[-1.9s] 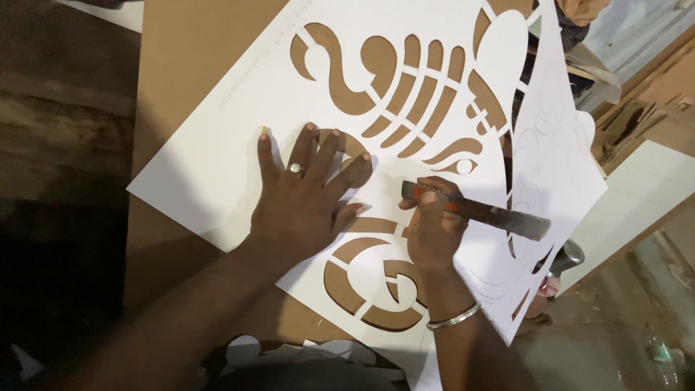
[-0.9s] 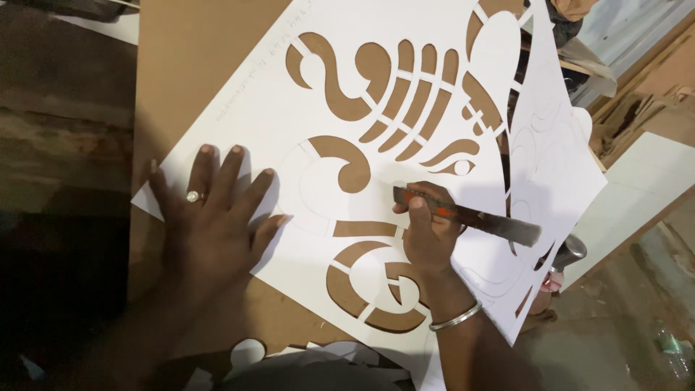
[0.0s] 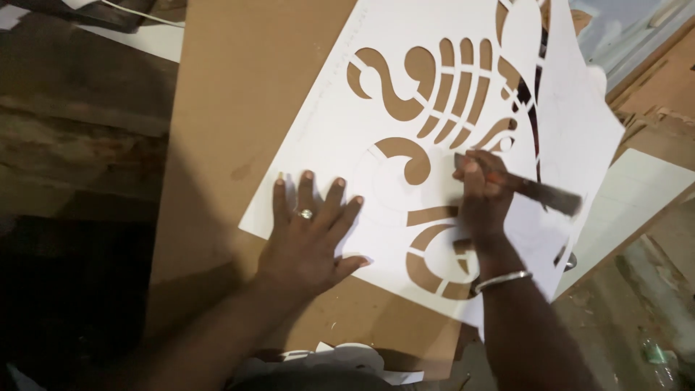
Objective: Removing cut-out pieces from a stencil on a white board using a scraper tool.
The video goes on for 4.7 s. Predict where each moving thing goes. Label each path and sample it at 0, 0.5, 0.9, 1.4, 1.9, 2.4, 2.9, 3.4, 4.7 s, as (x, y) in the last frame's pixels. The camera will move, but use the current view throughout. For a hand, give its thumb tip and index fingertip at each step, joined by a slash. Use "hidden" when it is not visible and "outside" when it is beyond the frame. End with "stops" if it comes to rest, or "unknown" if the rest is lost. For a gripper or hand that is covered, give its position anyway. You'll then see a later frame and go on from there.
white paper stencil sheet: (445, 150) (450, 144) (448, 144) (453, 143) stops
flat metal scraper blade with red marking: (517, 185) (528, 172) (524, 173) (473, 173) (456, 164) (457, 161) (454, 155) (451, 153) (442, 157)
left hand: (366, 261)/(356, 196) (388, 226)/(392, 171) (385, 249)/(398, 203) (372, 200)/(369, 147) (368, 196)/(362, 145) (367, 197)/(361, 146) stops
right hand: (473, 165)/(468, 156) (484, 153)/(478, 143) (479, 154)/(475, 141) (420, 169)/(418, 170) (407, 160)/(396, 168) (407, 160)/(398, 165) (403, 157)/(398, 160) (398, 159)/(393, 165) (394, 178)/(391, 184)

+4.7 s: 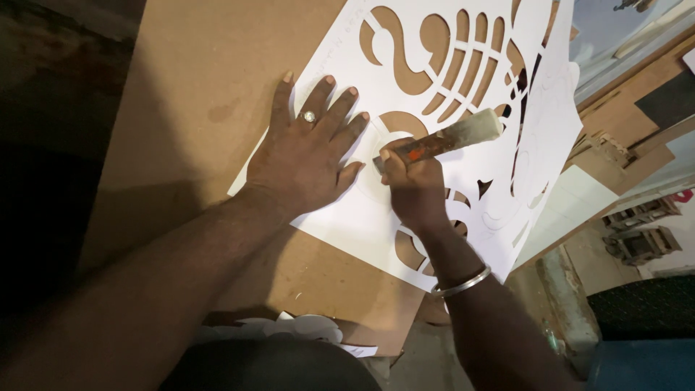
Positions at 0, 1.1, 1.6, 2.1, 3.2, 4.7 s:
flat metal scraper blade with red marking: (439, 142) (431, 146) (428, 153) (426, 157) (418, 168) (449, 132)
left hand: (358, 163)/(360, 111) (358, 163)/(363, 111) (358, 162)/(362, 112) (355, 162)/(359, 111) (355, 159)/(360, 110) (347, 137)/(349, 105)
right hand: (388, 154)/(382, 159) (385, 167)/(384, 171) (385, 177)/(387, 182) (388, 186)/(397, 187) (401, 192)/(405, 193) (401, 124)/(383, 134)

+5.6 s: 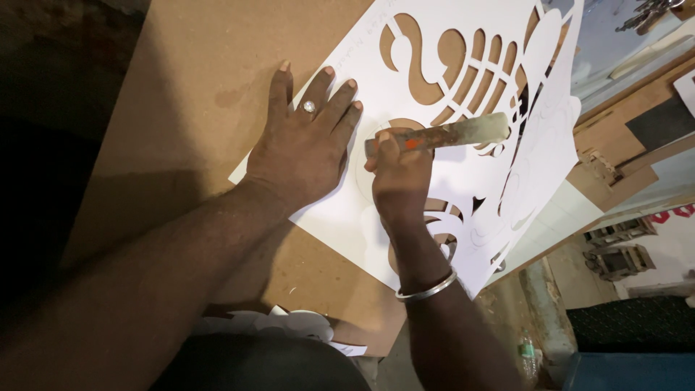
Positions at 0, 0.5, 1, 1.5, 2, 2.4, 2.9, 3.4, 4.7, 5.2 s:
white paper stencil sheet: (445, 137) (445, 137) (445, 137) (445, 137) (445, 137) (445, 137) (445, 137) (449, 141) (452, 153) (449, 149)
flat metal scraper blade with red marking: (438, 137) (430, 137) (422, 140) (414, 144) (409, 152) (405, 160) (404, 165) (461, 207) (427, 119) (415, 111)
left hand: (344, 142)/(352, 100) (343, 142)/(350, 99) (342, 141)/(350, 97) (341, 140)/(350, 98) (341, 138)/(353, 98) (340, 141)/(351, 99) (341, 138)/(350, 96) (338, 123)/(321, 61) (351, 93)/(350, 19) (356, 102)/(347, 20)
right hand: (386, 136)/(376, 140) (379, 144)/(368, 151) (372, 154)/(364, 160) (366, 165)/(364, 177) (369, 182)/(366, 181) (369, 194)/(372, 193) (376, 200)/(382, 198) (415, 186)/(410, 176) (370, 131)/(365, 135) (365, 139)/(365, 143)

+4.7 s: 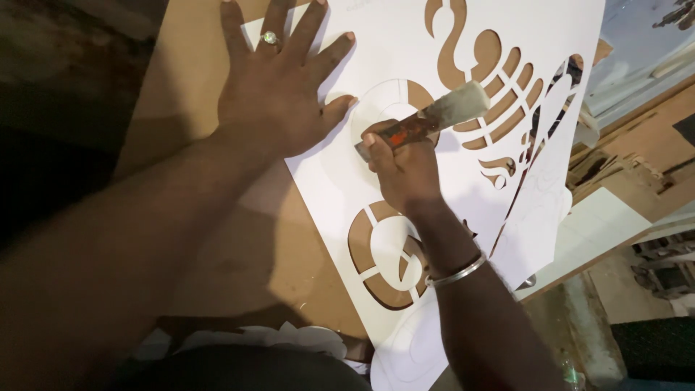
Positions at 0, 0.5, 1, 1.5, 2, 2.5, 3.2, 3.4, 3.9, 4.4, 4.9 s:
flat metal scraper blade with red marking: (424, 123) (411, 115) (406, 118) (402, 122) (394, 134) (453, 123) (450, 117) (457, 122) (473, 139) (474, 142) (469, 145)
curved white paper cut-out piece: hidden hidden hidden hidden hidden (362, 124) (362, 124) (363, 129) (374, 77) (383, 134) (382, 140)
left hand: (349, 100)/(346, 34) (354, 108)/(344, 36) (351, 108)/(343, 35) (352, 107)/(345, 34) (351, 107)/(345, 31) (353, 110)/(344, 35) (353, 134)/(353, 57) (348, 169)/(373, 92) (370, 92)/(365, 70) (363, 131)/(380, 77) (361, 147)/(387, 84)
right hand: (369, 136)/(366, 142) (365, 143)/(366, 149) (370, 151)/(374, 160) (371, 160)/(382, 168) (374, 169)/(380, 171) (394, 133)/(388, 137) (397, 133)/(389, 142) (403, 133)/(392, 133) (428, 131)/(416, 120) (436, 129)/(421, 120) (436, 130)/(420, 123)

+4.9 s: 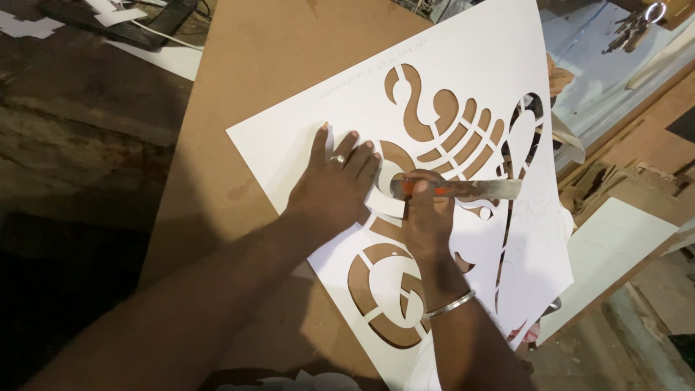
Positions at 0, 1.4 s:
white paper stencil sheet: (421, 195) (435, 222)
flat metal scraper blade with red marking: (456, 189) (594, 381)
left hand: (363, 206)/(374, 153) (325, 271)/(338, 223)
right hand: (424, 182)/(410, 177) (555, 334)/(547, 341)

